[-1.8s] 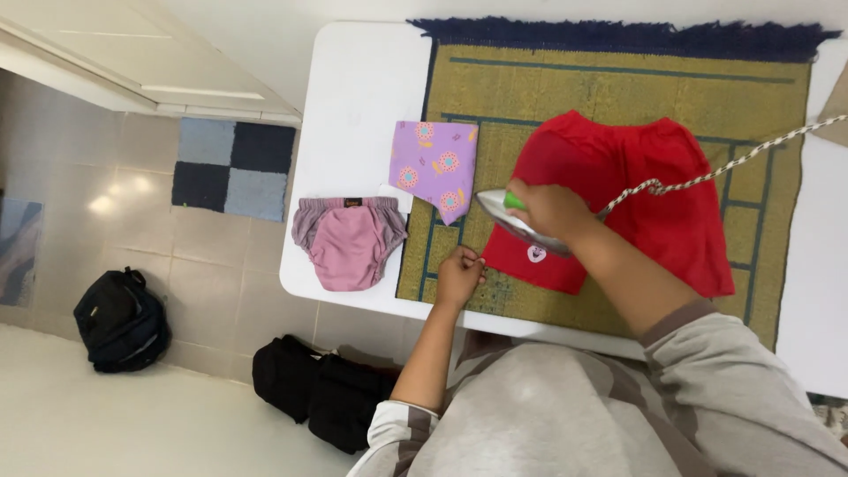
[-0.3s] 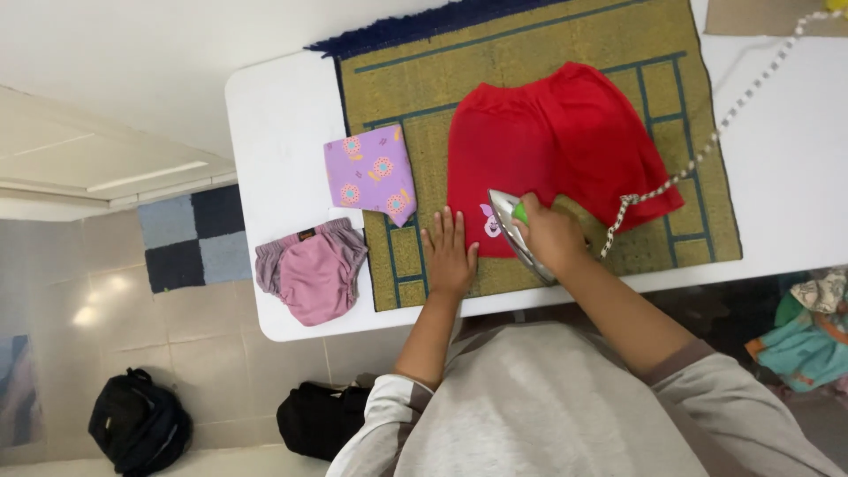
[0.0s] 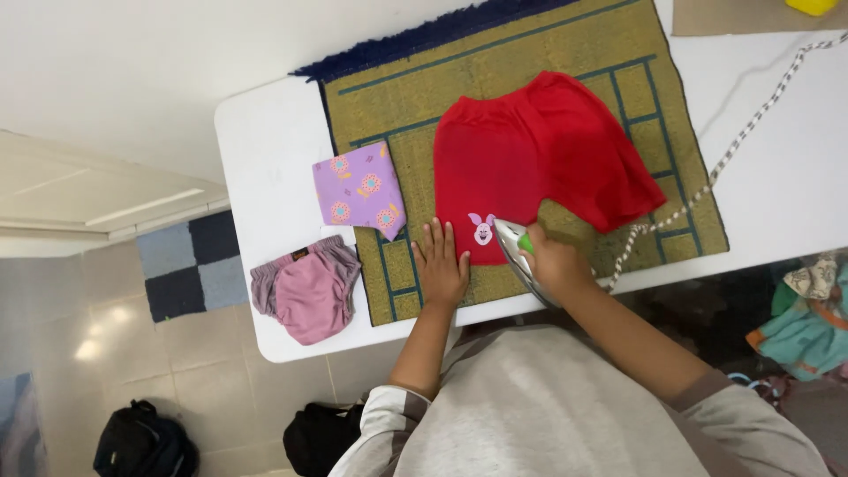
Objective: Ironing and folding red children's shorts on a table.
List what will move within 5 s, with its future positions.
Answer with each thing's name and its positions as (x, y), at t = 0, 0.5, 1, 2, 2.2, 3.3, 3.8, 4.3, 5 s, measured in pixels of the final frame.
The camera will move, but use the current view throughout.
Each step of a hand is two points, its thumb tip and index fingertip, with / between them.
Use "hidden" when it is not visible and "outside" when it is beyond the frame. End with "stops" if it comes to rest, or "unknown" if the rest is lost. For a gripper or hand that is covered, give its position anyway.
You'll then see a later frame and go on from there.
green and silver iron: (533, 257) (537, 225) (533, 221) (486, 169) (481, 165) (480, 240) (506, 255) (635, 262) (811, 112)
left hand: (467, 251)/(446, 223) (485, 250)/(469, 215) (487, 255)/(468, 221) (478, 266)/(451, 233) (478, 266)/(450, 233) (434, 295)/(411, 272) (447, 268)/(429, 242) (519, 195)/(499, 161) (571, 231)/(563, 197)
right hand: (520, 252)/(532, 236) (531, 212)/(546, 196) (522, 205)/(540, 192) (463, 160)/(471, 142) (455, 155)/(462, 143) (450, 255)/(451, 235) (487, 256)/(492, 238) (647, 243)/(655, 219) outside

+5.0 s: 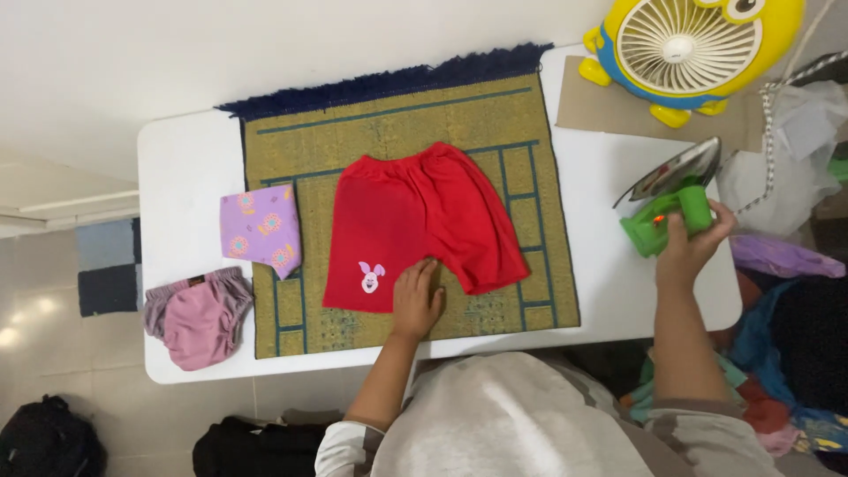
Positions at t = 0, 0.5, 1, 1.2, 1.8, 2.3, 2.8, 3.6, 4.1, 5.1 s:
green and silver iron: (670, 203) (681, 247) stops
red children's shorts: (423, 223) (429, 227) (426, 225) (426, 232) (427, 230) (428, 225) (440, 215) (445, 212) (428, 214) (420, 216)
left hand: (439, 292)/(432, 260) (475, 294)/(474, 276) (470, 288)/(466, 283) (462, 289)/(457, 289) (476, 305)/(477, 294) (468, 243)/(464, 236) (451, 139)/(455, 139) (457, 138)/(464, 130) (411, 154)/(400, 141) (418, 181)/(404, 181)
right hand: (671, 215)/(703, 204) (681, 273)/(713, 274) (521, 272)/(529, 255) (535, 258)/(537, 245) (549, 267)/(543, 255) (540, 249)/(546, 240) (548, 236)/(556, 231) (560, 232)/(563, 227) (500, 213)/(502, 199) (464, 152)/(475, 139)

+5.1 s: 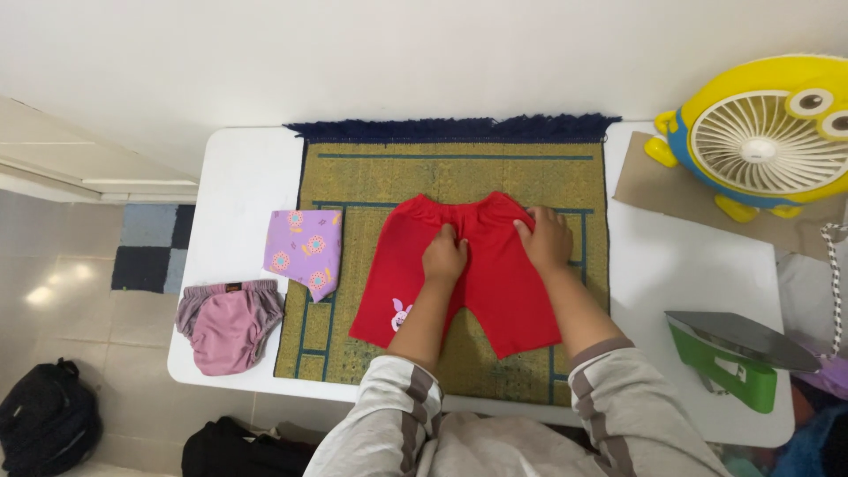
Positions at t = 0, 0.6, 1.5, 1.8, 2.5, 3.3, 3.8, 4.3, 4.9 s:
green and silver iron: (733, 354) (733, 354) (733, 354) (733, 354) (653, 332) (517, 348) (509, 349) (503, 351) (516, 381)
left hand: (465, 239)/(451, 236) (491, 274)/(485, 245) (555, 377)/(546, 322) (554, 437)/(565, 384) (512, 430)/(516, 415) (459, 423)/(462, 415) (455, 425)/(458, 417) (455, 419)/(457, 412) (453, 379)/(455, 375)
right hand: (517, 221)/(530, 211) (494, 268)/(496, 240) (581, 411)/(597, 378) (705, 430)/(784, 456) (654, 362)/(677, 353) (495, 350)/(520, 337) (488, 347)/(512, 336) (482, 354)/(506, 343) (499, 386)/(522, 376)

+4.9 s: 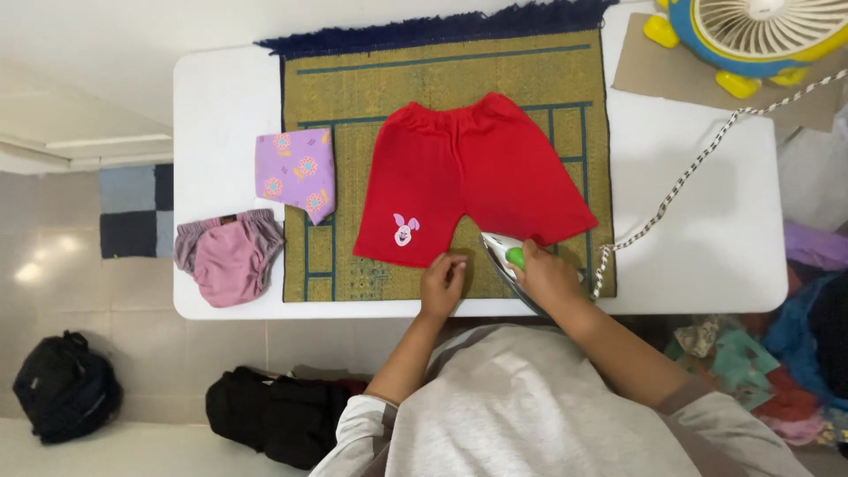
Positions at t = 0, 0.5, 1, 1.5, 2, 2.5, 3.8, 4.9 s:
green and silver iron: (521, 269) (541, 237) (548, 210) (564, 195) (584, 195) (602, 213) (553, 173) (554, 132)
left hand: (462, 264)/(464, 260) (495, 258)/(486, 224) (512, 267)/(500, 231) (518, 239)/(504, 199) (519, 239)/(505, 199) (520, 238)/(506, 198) (516, 236)/(498, 209) (504, 93)/(518, 58)
right hand: (508, 265)/(530, 253) (531, 232)/(555, 222) (534, 198)/(559, 193) (551, 183)/(577, 172) (575, 181)/(600, 174) (595, 195)/(622, 188) (539, 160)/(563, 145) (537, 125)/(558, 119)

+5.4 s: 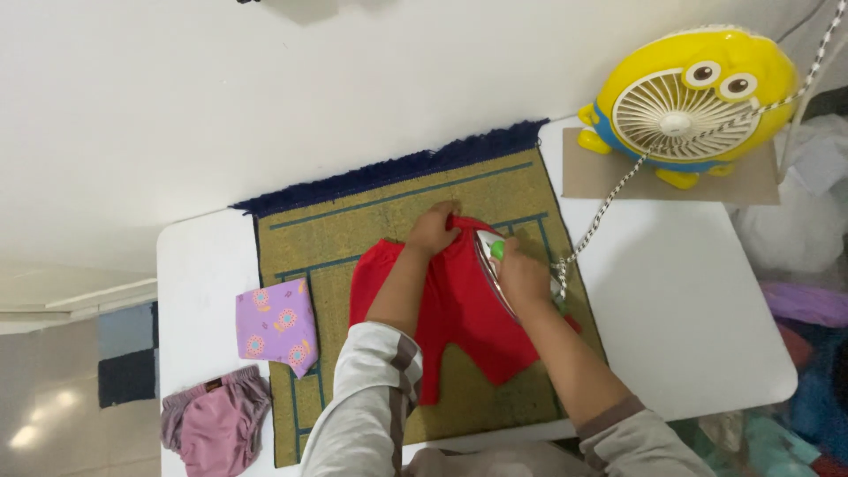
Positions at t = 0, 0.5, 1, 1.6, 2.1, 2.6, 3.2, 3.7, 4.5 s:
green and silver iron: (506, 270) (507, 280) (492, 277) (477, 277) (471, 285) (469, 299) (460, 301) (457, 292) (497, 301)
left hand: (457, 230)/(456, 211) (444, 235)/(444, 217) (439, 232)/(442, 210) (433, 244)/(433, 208) (421, 249)/(419, 235) (421, 251)/(422, 236) (423, 248)/(420, 236) (422, 245)/(420, 238) (481, 340)/(451, 299)
right hand: (489, 256)/(509, 248) (493, 270)/(511, 261) (476, 264)/(494, 255) (461, 266)/(479, 256) (454, 273)/(473, 263) (452, 286)/(472, 276) (443, 287)/(464, 277) (438, 280)/(458, 270) (485, 288)/(505, 274)

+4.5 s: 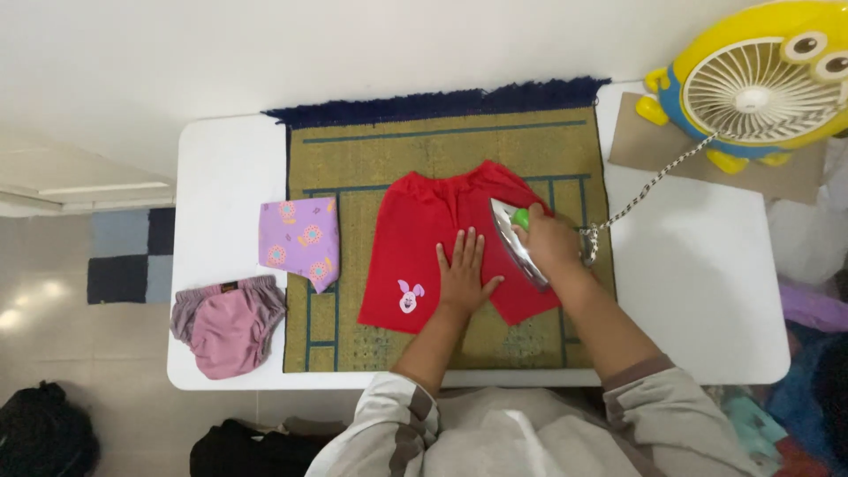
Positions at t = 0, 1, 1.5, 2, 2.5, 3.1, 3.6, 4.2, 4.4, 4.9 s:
green and silver iron: (527, 240) (666, 285) (628, 310) (596, 301) (594, 287) (555, 272) (602, 295) (761, 301) (763, 315) (752, 327)
left hand: (502, 278)/(479, 234) (573, 341)/(566, 294) (568, 358)/(570, 316) (531, 362)/(515, 329) (511, 332)/(488, 316) (511, 330)/(491, 321) (514, 334)/(494, 323) (550, 331)/(561, 307) (556, 318)/(562, 303) (505, 286)/(490, 268)
right hand: (517, 226)/(540, 215) (664, 258)/(693, 257) (618, 296)/(648, 281) (579, 280)/(605, 267) (578, 270)/(600, 262) (540, 255)/(565, 241) (591, 270)/(617, 263) (755, 306)/(778, 295) (761, 325)/(787, 314) (729, 349)/(769, 340)

